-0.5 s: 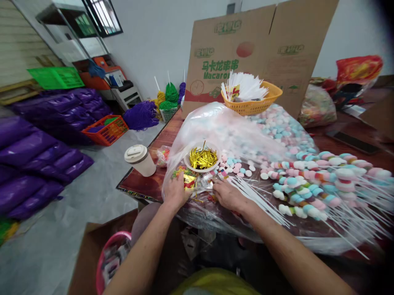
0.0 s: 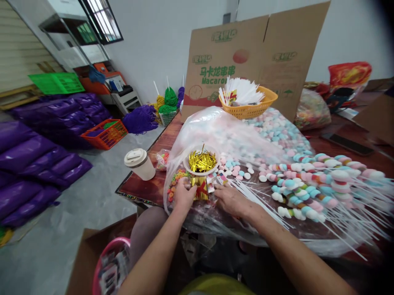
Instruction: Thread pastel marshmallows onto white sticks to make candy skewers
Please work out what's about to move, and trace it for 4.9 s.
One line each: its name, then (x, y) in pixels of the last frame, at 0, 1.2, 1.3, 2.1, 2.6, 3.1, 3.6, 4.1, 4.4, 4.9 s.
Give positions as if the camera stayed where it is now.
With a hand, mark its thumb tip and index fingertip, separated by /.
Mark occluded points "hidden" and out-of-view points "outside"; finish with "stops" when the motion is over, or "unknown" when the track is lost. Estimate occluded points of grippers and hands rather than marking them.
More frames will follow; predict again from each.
clear candy sleeve with pink and yellow print: (211, 187) (257, 226) (260, 226) (254, 207) (257, 219) (255, 216) (255, 210) (262, 215) (262, 213) (264, 233)
pastel marshmallow skewer: hidden hidden hidden (307, 196) (309, 225) (298, 233) (300, 232) (310, 232) (307, 234) (296, 247)
left hand: (195, 187)/(188, 179) (252, 228)/(244, 235) (252, 226)/(244, 237) (237, 212)/(245, 210) (242, 214)/(246, 220) (242, 210)/(248, 213) (240, 207)/(246, 209) (246, 213)/(253, 216) (247, 211)/(250, 217) (254, 224)/(246, 227)
right hand: (217, 199)/(216, 200) (267, 220)/(271, 234) (266, 226)/(266, 229) (338, 225)/(326, 219) (381, 260)/(350, 242) (375, 276)/(344, 256) (377, 280)/(347, 256) (387, 282)/(364, 259) (388, 288)/(356, 265) (353, 276)/(333, 266)

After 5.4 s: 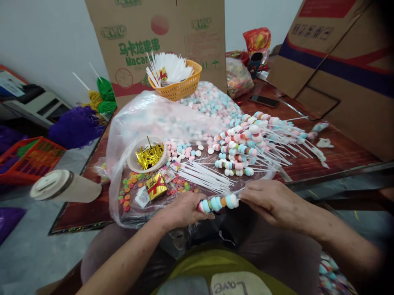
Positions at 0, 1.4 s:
pastel marshmallow skewer: (220, 203) (211, 199)
left hand: (212, 218)/(205, 213) (187, 249)/(184, 239)
right hand: (248, 201)/(245, 206) (237, 187)/(229, 188)

